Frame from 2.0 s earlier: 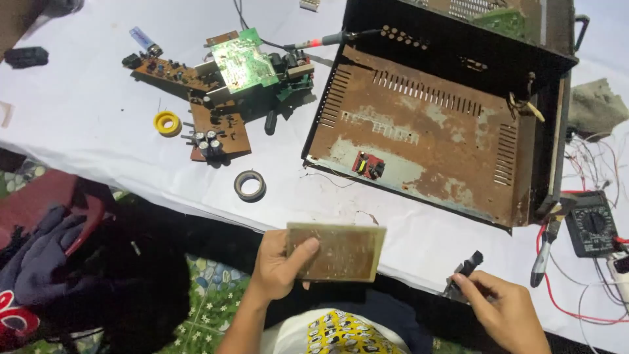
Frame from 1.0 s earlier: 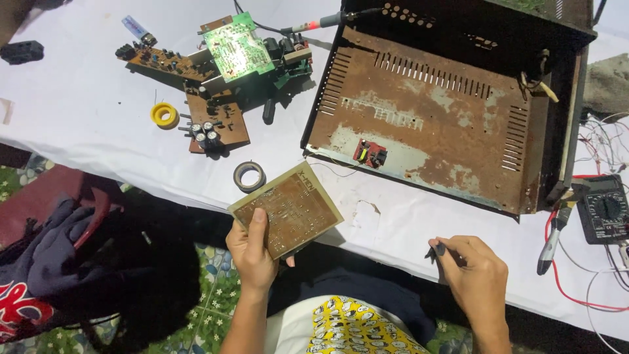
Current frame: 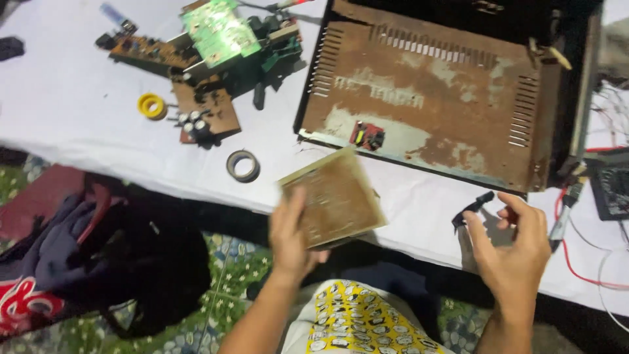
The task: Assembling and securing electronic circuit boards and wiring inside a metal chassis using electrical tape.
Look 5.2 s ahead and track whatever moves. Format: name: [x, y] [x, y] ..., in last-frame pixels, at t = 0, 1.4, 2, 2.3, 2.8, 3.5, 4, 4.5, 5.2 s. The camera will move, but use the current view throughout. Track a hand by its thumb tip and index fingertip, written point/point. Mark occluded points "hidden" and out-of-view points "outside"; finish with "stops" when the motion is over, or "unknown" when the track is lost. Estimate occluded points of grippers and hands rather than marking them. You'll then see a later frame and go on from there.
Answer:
square tan and grey circuit board with buttons: [332, 198] [346, 178] [359, 199] [334, 221] [309, 230] [287, 230] [280, 242] [336, 275] [393, 113]
grey soldering iron: [293, 3] [293, 3] [293, 3] [293, 3] outside outside [283, 3] stops
left hand: [293, 195]/[302, 189] [328, 185]/[330, 187] [339, 209]/[338, 209] [325, 222]/[324, 227] [309, 232]/[306, 239] [295, 232]/[294, 239] [306, 244]/[298, 235] [331, 262]/[325, 258] [294, 230]/[290, 243]
right hand: [471, 220]/[501, 196] [454, 240]/[455, 216] [420, 150]/[419, 116] [305, 51]/[298, 27] outside outside [321, 223]/[297, 191] [384, 284]/[349, 247] [414, 148]/[422, 91]

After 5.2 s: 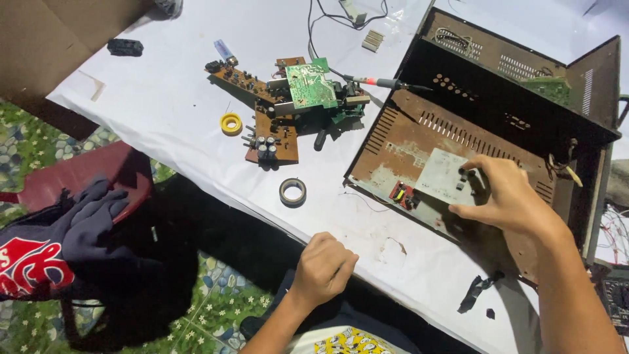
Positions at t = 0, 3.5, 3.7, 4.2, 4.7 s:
square tan and grey circuit board with buttons: [450, 178] hidden [441, 144] [441, 157] [442, 165]
grey soldering iron: [385, 84] [331, 34] stops
left hand: [354, 255]/[348, 266] [316, 270]/[311, 279] [318, 266]/[311, 277] [320, 269]/[312, 280] [316, 269]/[304, 282]
right hand: [458, 212]/[469, 169] [338, 41]/[335, 22] [382, 84]/[383, 63] [435, 190]/[449, 146] [436, 193]/[446, 148]

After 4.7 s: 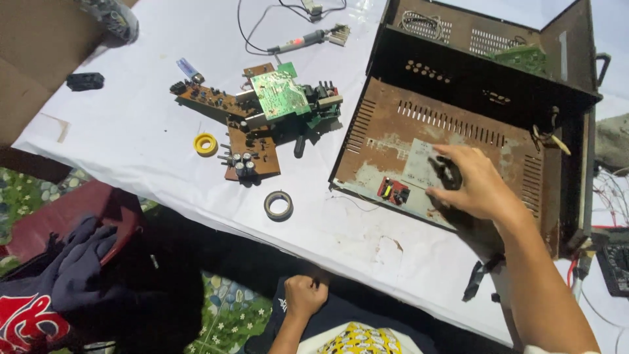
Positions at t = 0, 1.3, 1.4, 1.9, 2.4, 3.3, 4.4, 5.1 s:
square tan and grey circuit board with buttons: [434, 167] [435, 169] [435, 169] [435, 169] [435, 169] [435, 169] [443, 161] [413, 71]
small red circuit module: [393, 191] [397, 224] [398, 225] [402, 213] [383, 207] [300, 141] [294, 151] [294, 151]
thin loose wire: [356, 204] [356, 204] [368, 237] [314, 199] [279, 177] [259, 187] [243, 196] [243, 196]
left hand: [320, 280]/[310, 295] [375, 247]/[352, 216] [376, 241]/[364, 239] [315, 209]/[308, 219] [269, 180]/[269, 181] [261, 195]/[262, 182] [328, 286]/[324, 287] [321, 282]/[316, 285]
right hand: [432, 195]/[436, 148] [393, 237]/[396, 213] [393, 240]/[397, 219] [398, 226]/[402, 205] [376, 221]/[379, 199] [292, 150]/[289, 139] [448, 177]/[458, 143] [426, 72]/[427, 52]

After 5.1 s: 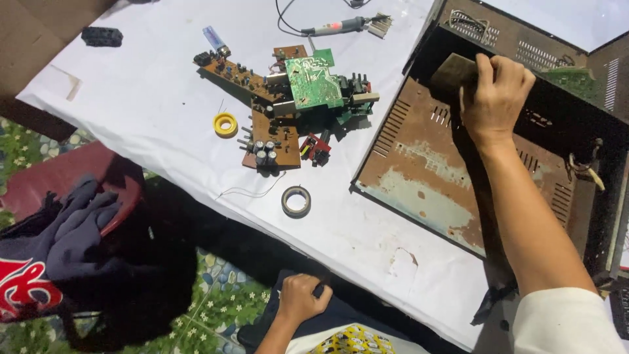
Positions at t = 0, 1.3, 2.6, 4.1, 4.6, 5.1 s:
square tan and grey circuit board with buttons: [462, 77] [465, 69] [447, 111] [459, 72] stops
right hand: [470, 77]/[479, 56] [477, 66]/[481, 66] [488, 125]/[501, 108] [493, 71]/[497, 69] [477, 90]/[485, 72] [476, 98]/[483, 74]

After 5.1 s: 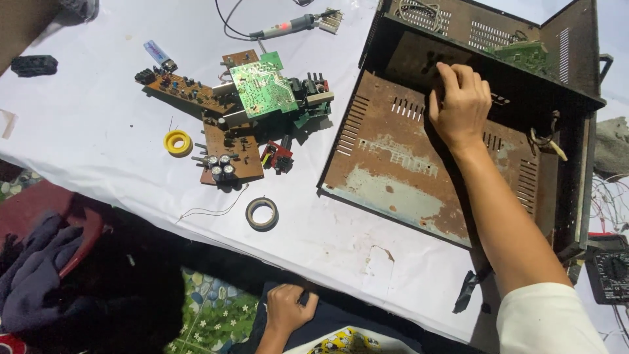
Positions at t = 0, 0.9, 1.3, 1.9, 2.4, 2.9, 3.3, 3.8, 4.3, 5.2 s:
roll of black electrical tape: [261, 213] [261, 213] [261, 213] [261, 218] [286, 249] [326, 264] [351, 283] [353, 293] [354, 287] [381, 266]
left hand: [309, 292]/[298, 304] [311, 288]/[300, 298] [305, 285]/[296, 297] [293, 290]/[300, 311] [231, 278]/[256, 265] [297, 263]/[321, 264] [325, 240]/[349, 277] [339, 244]/[356, 283] [341, 246]/[353, 285] [369, 233]/[377, 272]
right hand: [439, 89]/[442, 65] [439, 89]/[441, 64] [405, 130]/[397, 115] [271, 239]/[264, 227] [301, 255]/[287, 261] [342, 279]/[344, 265] [374, 287]/[361, 268] [371, 301]/[367, 297] [375, 289]/[374, 294] [393, 286]/[398, 258]

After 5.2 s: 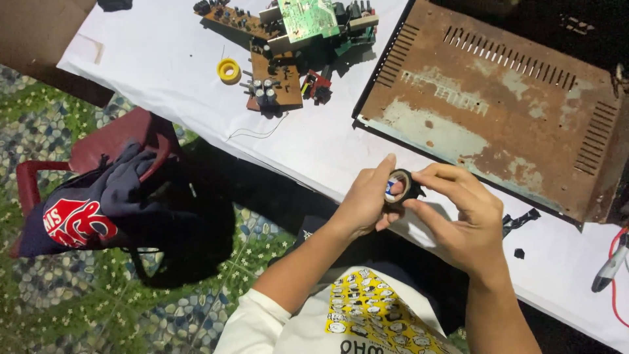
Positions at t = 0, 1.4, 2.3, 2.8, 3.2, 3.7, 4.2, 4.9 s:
roll of black electrical tape: [398, 187] [404, 187] [415, 211] [404, 203] [401, 196] [398, 195] [404, 191] [404, 212]
left hand: [391, 157]/[394, 195] [419, 181]/[401, 191] [423, 209]/[420, 210] [416, 202]/[412, 201] [410, 197]/[407, 192] [410, 192]/[405, 198] [436, 190]/[433, 189] [435, 215]/[423, 227]
right hand: [408, 207]/[416, 178] [468, 200]/[473, 194] [497, 204]/[503, 197] [459, 237]/[497, 160] [418, 218]/[427, 188] [429, 204]/[432, 192] [441, 198]/[443, 190] [469, 211]/[474, 167]

